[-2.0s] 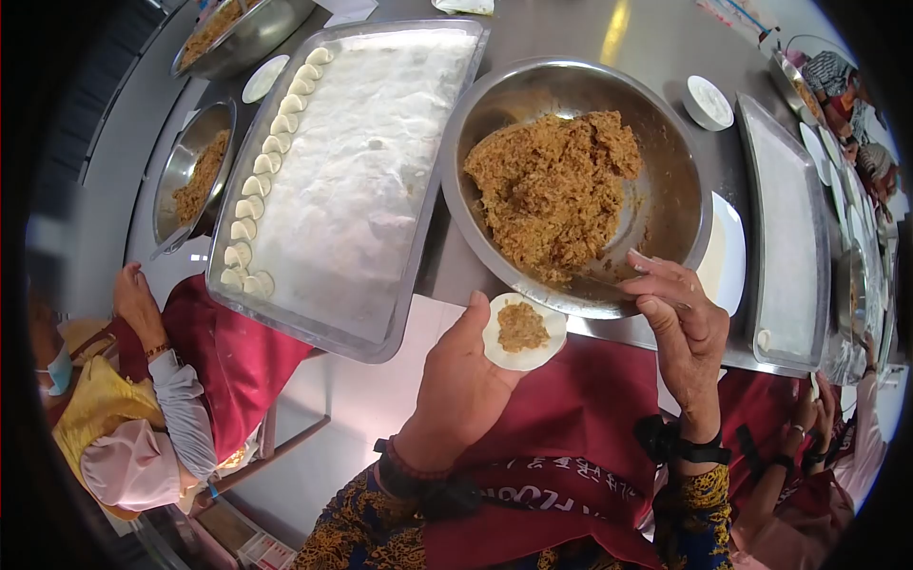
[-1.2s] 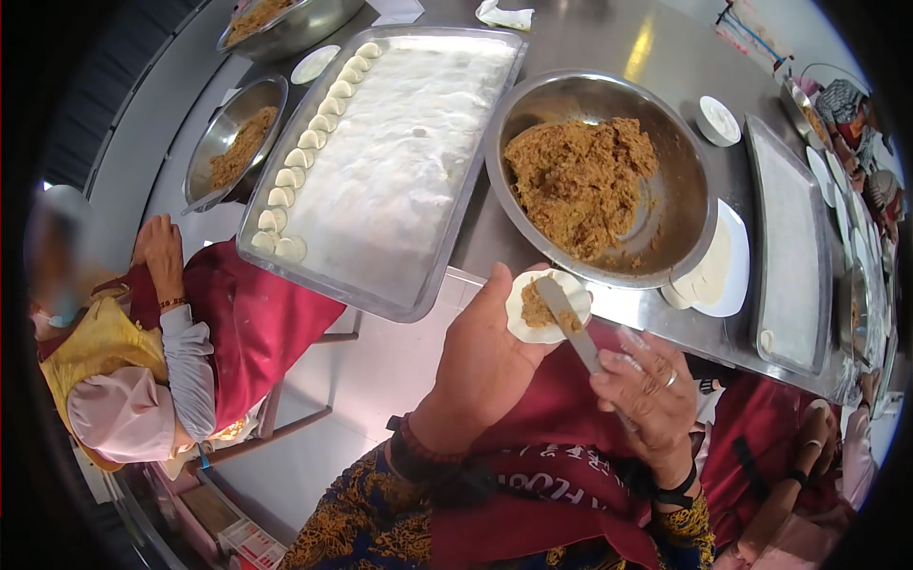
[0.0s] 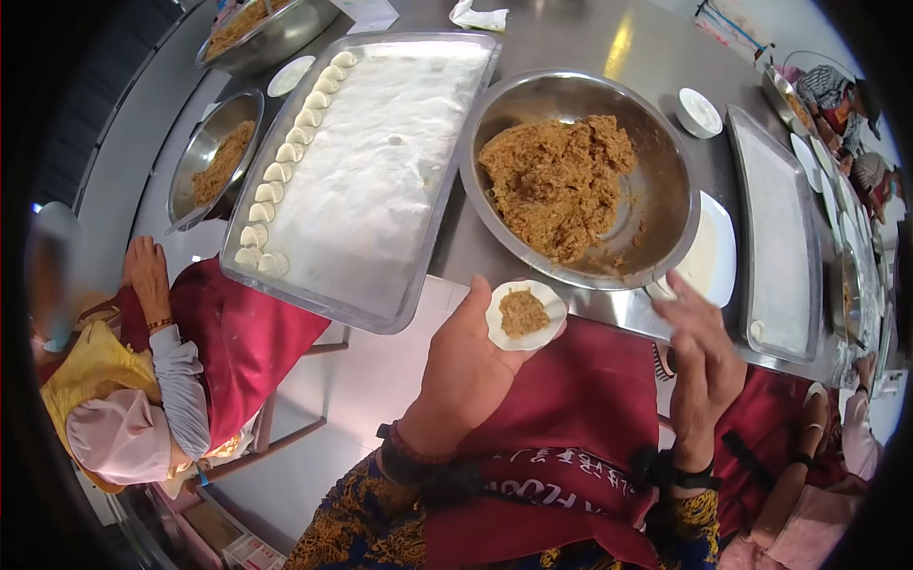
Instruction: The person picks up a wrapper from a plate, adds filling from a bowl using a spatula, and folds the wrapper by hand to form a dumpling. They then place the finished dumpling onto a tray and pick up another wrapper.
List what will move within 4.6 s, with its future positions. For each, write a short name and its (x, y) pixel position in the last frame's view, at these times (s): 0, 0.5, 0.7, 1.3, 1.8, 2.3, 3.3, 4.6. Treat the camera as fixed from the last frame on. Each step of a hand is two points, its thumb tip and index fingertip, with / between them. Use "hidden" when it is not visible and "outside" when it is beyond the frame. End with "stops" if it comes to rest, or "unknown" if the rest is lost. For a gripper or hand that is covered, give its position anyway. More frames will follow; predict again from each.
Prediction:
dumpling wrapper with filling: (525, 315) (549, 327) (554, 334) (590, 366) (603, 377) (588, 376) (606, 374) (623, 392)
flat metal spatula: (574, 311) (581, 258) (592, 267) (609, 268) stops
left hand: (476, 279)/(530, 280) (501, 290)/(557, 290) (506, 294)/(565, 295) (543, 316)/(605, 325) (616, 386)/(624, 351) (615, 381)/(623, 353) (603, 388)/(618, 348) (617, 394)/(629, 361)
right hand: (650, 341)/(650, 327) (590, 277)/(594, 253) (611, 298)/(631, 258) (601, 411)/(606, 395) (612, 392)/(613, 384) (612, 367)/(611, 353) (627, 369)/(629, 357) (624, 396)/(629, 378)

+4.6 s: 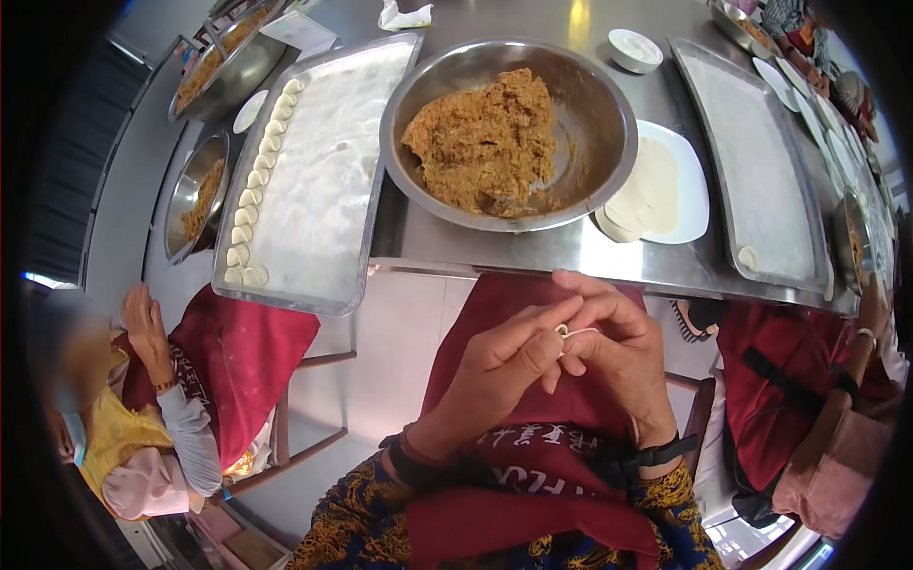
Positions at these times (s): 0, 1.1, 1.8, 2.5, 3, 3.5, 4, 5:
dumpling wrapper with filling: (568, 335) (545, 352) (544, 335) (536, 343) (548, 335) (557, 341) (554, 342) (577, 343)
left hand: (556, 337)/(574, 302) (523, 289)/(577, 317) (521, 294)/(572, 300) (528, 298)/(573, 302) (519, 300)/(569, 304) (537, 309)/(582, 313) (513, 300)/(575, 310) (548, 315)/(589, 326)
right hand: (570, 340)/(570, 318) (554, 353)/(549, 320) (554, 341)/(554, 327) (548, 346)/(552, 329) (551, 345)/(554, 330) (550, 350)/(554, 328) (547, 354)/(545, 326) (558, 350)/(561, 324)

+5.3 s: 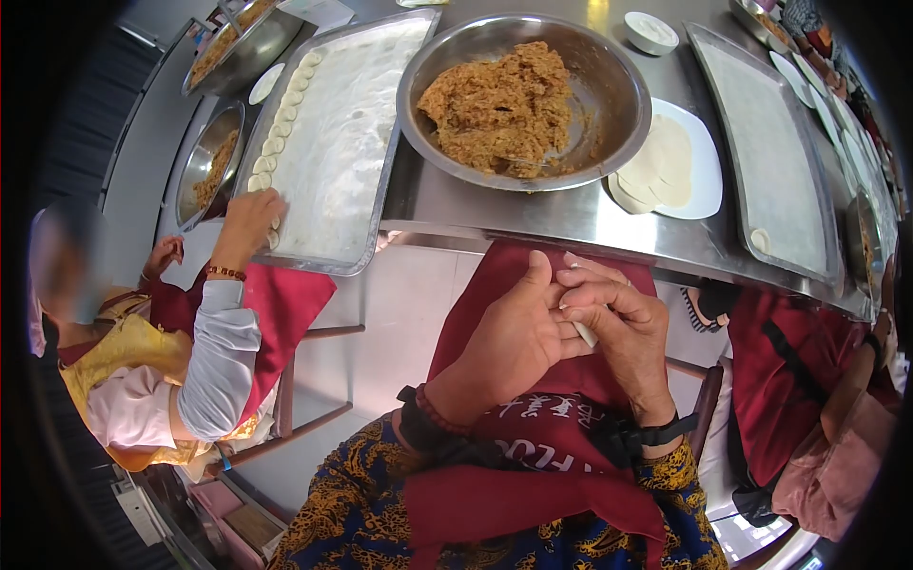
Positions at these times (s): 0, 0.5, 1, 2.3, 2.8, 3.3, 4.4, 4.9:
dumpling wrapper with filling: (583, 326) (578, 321) (572, 316) (575, 308) (581, 308) (586, 297) hidden (558, 330)
left hand: (535, 253)/(599, 273) (534, 257)/(601, 276) (529, 259)/(599, 276) (555, 282)/(591, 280) (559, 275)/(591, 267) (552, 274)/(586, 265) (533, 269)/(573, 283) (525, 256)/(580, 284)
right hand: (569, 313)/(566, 295) (564, 313)/(560, 301) (565, 323)/(560, 302) (584, 308)/(578, 288) (580, 316)/(580, 275) (584, 308)/(584, 276) (554, 338)/(555, 333) (579, 321)/(560, 311)

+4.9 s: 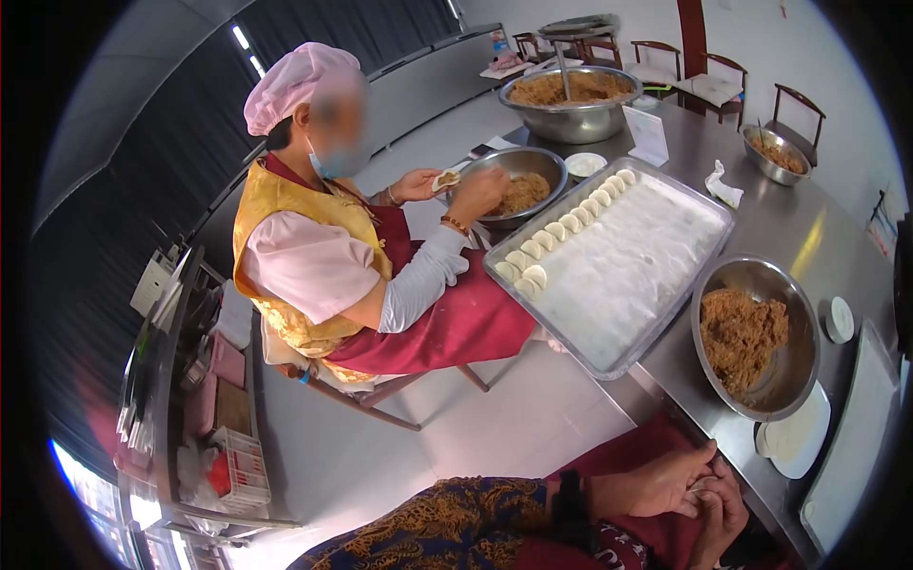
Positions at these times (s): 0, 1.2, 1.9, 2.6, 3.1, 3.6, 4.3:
dumpling wrapper with filling: (698, 493) (741, 483) (746, 482) (762, 502) (764, 463) (756, 470) (834, 484)
left hand: (712, 442)/(723, 474) (740, 450)/(757, 463) (746, 450)/(755, 477) (777, 464)/(769, 504) (764, 421)/(773, 457) (763, 431)/(771, 464) (760, 452)/(749, 485)
right hand: (713, 493)/(709, 482) (751, 496)/(756, 475) (749, 497)/(777, 473) (774, 534)/(794, 498) (765, 477)/(771, 450) (758, 478)/(759, 468) (842, 481)/(839, 476)

